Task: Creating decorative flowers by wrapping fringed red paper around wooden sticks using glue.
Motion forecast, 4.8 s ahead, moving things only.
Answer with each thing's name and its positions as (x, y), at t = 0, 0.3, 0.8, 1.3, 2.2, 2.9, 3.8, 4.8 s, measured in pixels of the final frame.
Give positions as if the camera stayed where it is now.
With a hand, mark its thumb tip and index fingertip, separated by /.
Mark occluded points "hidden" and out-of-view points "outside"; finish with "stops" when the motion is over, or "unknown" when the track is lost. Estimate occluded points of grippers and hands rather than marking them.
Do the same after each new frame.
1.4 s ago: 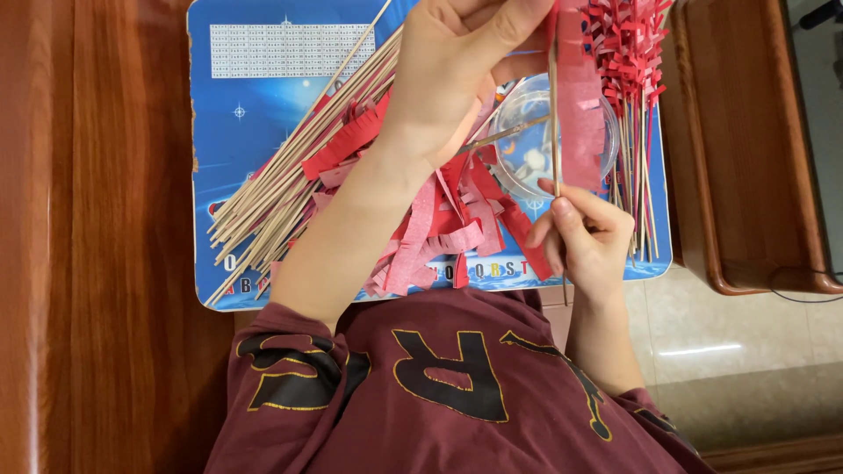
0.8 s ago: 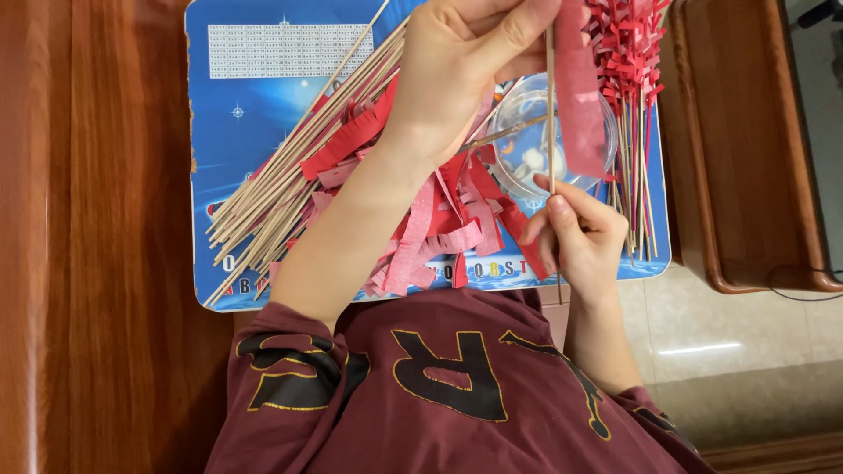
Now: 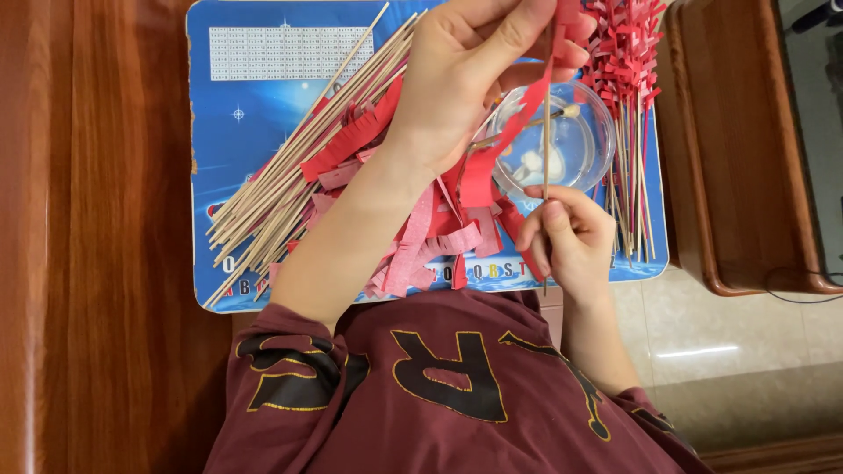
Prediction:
thin wooden stick: (547, 138) (551, 131) (552, 128) (547, 126) (553, 133) (536, 135) (533, 137) (525, 150)
fringed red paper strip: (524, 103) (541, 110) (531, 92) (503, 89) (528, 96) (517, 107) (507, 105) (500, 122)
left hand: (534, 2)/(566, 13) (531, 8)/(552, 20) (527, 5)/outside outside/(519, 11) outside outside/(530, 2) outside/(511, 12) outside/(505, 40)
right hand: (554, 202)/(529, 191) (551, 199)/(541, 184) (555, 193)/(548, 177) (551, 193)/(550, 177) (557, 197)/(543, 185) (550, 200)/(531, 192) (546, 206)/(538, 197) (549, 219)/(526, 222)

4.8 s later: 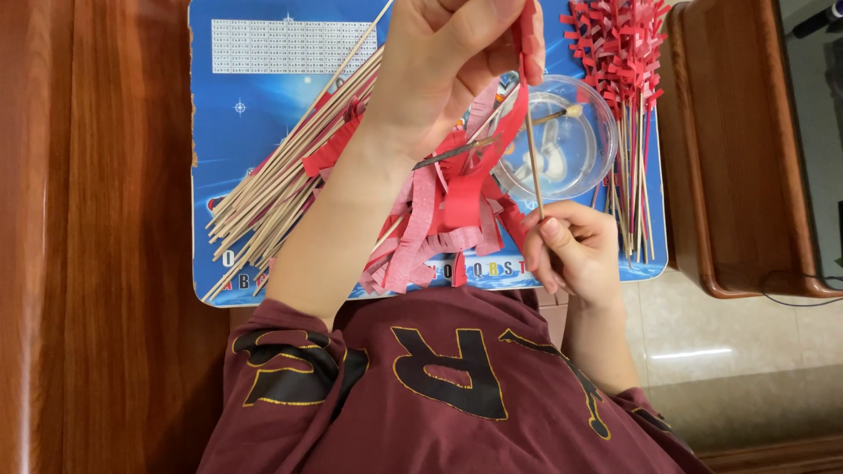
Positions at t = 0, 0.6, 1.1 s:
fringed red paper strip: (511, 121) (510, 124) (526, 109)
left hand: outside/(518, 39) (493, 9)/(531, 34) (505, 7)/(543, 23)

